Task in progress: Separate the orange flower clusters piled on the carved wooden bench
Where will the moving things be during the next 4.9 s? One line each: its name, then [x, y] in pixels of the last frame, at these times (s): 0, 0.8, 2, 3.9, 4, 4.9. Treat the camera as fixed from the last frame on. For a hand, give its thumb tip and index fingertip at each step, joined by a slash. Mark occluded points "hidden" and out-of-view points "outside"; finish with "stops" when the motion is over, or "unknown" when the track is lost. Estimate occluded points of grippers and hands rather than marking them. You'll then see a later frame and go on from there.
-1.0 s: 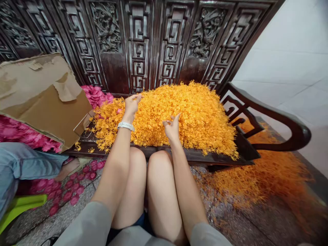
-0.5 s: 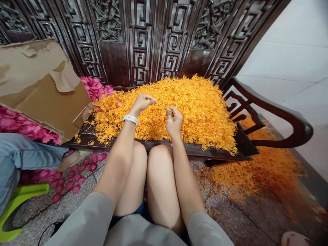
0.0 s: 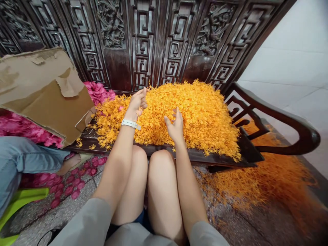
left hand: [147, 84]/[147, 91] [139, 80]/[148, 85] [150, 117]/[147, 114] unknown
right hand: [165, 114]/[175, 101] [162, 115]/[162, 119] unknown

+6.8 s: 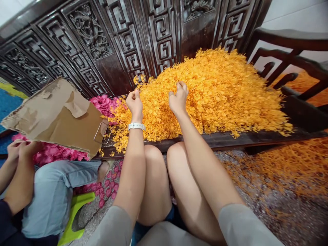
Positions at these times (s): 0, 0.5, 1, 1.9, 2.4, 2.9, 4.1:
orange flower sprig: [138, 82] [148, 94] [153, 90] [167, 96] [158, 103] [143, 102] [161, 102]
left hand: [135, 89]/[139, 92] [145, 94]/[147, 98] [152, 91]/[155, 89] [166, 88]/[162, 100] [154, 86]/[155, 95] [140, 82]/[145, 95] [160, 97]/[159, 101]
right hand: [171, 92]/[173, 81] [167, 77]/[162, 88] [174, 89]/[181, 77] [168, 91]/[171, 96] [160, 103]/[167, 104] [184, 86]/[178, 91] unknown

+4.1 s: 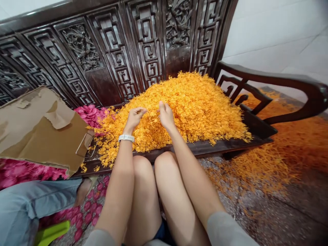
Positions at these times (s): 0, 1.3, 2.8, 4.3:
orange flower sprig: [149, 113] [139, 108] [146, 106] [127, 104]
left hand: [148, 108]/[147, 112] [134, 100]/[138, 105] [138, 94]/[141, 102] [128, 104]/[126, 102]

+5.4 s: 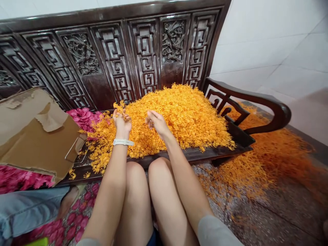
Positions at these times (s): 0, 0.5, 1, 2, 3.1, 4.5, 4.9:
orange flower sprig: [121, 109] [135, 116] [133, 113] [128, 107] hidden [135, 105] [118, 113]
left hand: [122, 113]/[117, 109] [132, 112]/[130, 110] unknown
right hand: [143, 114]/[140, 119] [141, 121]/[144, 126] [160, 108]/[152, 112] [131, 134]/[146, 140] [140, 173]/[143, 172] [139, 129]/[143, 137] [144, 174]/[142, 172]

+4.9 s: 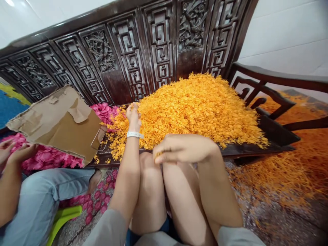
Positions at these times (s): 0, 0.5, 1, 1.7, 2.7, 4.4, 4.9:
orange flower sprig: [134, 106] [161, 106] [163, 112] [152, 111] [151, 103] [123, 112] [122, 103]
left hand: [137, 97]/[136, 102] [152, 97]/[152, 102] [167, 107]/[164, 110] [149, 103]/[149, 102] [149, 93]/[152, 101] [121, 109]/[129, 110] [116, 101]/[126, 105]
right hand: [160, 162]/[158, 161] [175, 111]/[172, 103] [167, 111]/[168, 115] [155, 113]/[160, 120] [176, 102]/[160, 104] [163, 104]/[159, 96] [165, 116]/[169, 118]

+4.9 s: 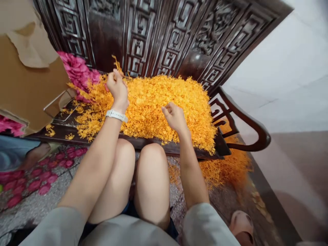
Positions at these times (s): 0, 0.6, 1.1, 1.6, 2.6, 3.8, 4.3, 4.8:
orange flower sprig: [117, 70] [127, 69] [117, 65] [137, 57] [163, 98] [145, 71] [158, 80] hidden
left hand: [110, 63]/[121, 76] [121, 60]/[127, 75] [109, 60]/[121, 70] [126, 40]/[133, 57] [164, 97]/[159, 98] [146, 75]/[143, 79] [164, 83]/[160, 86] unknown
right hand: [161, 108]/[161, 110] [150, 148]/[152, 148] [162, 90]/[161, 94] [133, 168]/[145, 167] [171, 87]/[165, 89] [180, 91]/[177, 94] [178, 88]/[182, 85] [169, 88]/[167, 79]

